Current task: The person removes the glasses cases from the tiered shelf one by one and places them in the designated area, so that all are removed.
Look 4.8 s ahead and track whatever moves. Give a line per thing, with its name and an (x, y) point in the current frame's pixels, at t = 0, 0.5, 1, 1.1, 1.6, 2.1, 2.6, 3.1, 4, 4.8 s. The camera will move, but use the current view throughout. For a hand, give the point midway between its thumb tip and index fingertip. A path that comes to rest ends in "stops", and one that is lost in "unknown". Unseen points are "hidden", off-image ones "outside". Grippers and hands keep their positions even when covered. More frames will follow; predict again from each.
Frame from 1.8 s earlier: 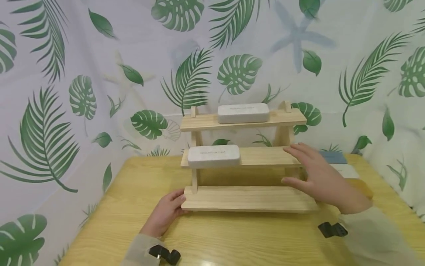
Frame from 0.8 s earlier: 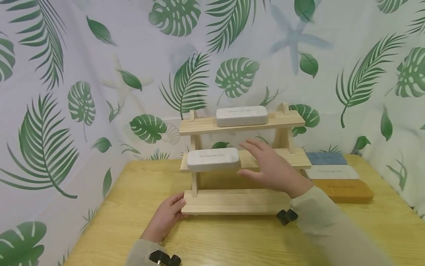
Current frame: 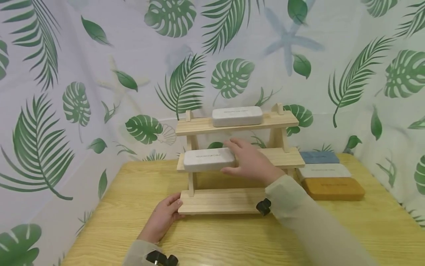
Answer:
white glasses case: (209, 159) (209, 159) (209, 159) (209, 159) (209, 159) (210, 160) (212, 162) (223, 168) (232, 173) (254, 174)
right hand: (228, 154) (222, 154) (217, 156) (216, 156) (214, 157) (214, 158) (216, 160) (226, 165) (235, 170) (255, 170)

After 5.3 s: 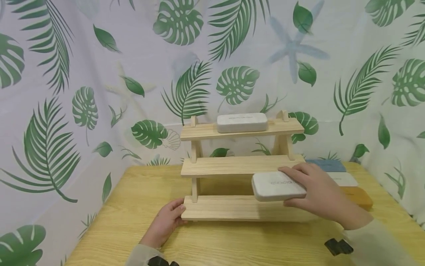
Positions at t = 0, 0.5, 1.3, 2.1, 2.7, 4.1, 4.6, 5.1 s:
white glasses case: (282, 185) (316, 195) (344, 207) (346, 215) (346, 216) (375, 219) stops
right hand: (281, 182) (310, 191) (337, 200) (341, 209) (340, 210) (324, 183) (307, 164) (280, 141)

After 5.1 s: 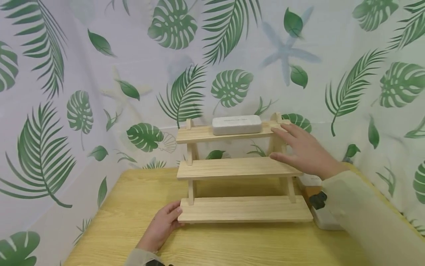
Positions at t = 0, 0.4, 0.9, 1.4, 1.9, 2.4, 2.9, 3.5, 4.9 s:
white glasses case: (237, 125) (237, 125) (237, 125) (237, 125) (236, 125) (235, 125) (236, 128) (239, 132) (265, 162)
right hand: (274, 142) (258, 131) (246, 125) (240, 124) (239, 126) (236, 127) (236, 128) (238, 135) (262, 162)

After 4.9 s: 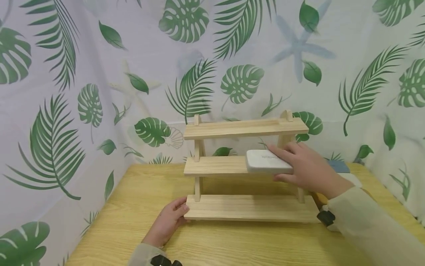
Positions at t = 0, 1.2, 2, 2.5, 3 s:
white glasses case: (274, 161) (335, 205) (363, 226) (365, 239) (360, 237)
right hand: (272, 161) (324, 199) (350, 218) (350, 229) (345, 220)

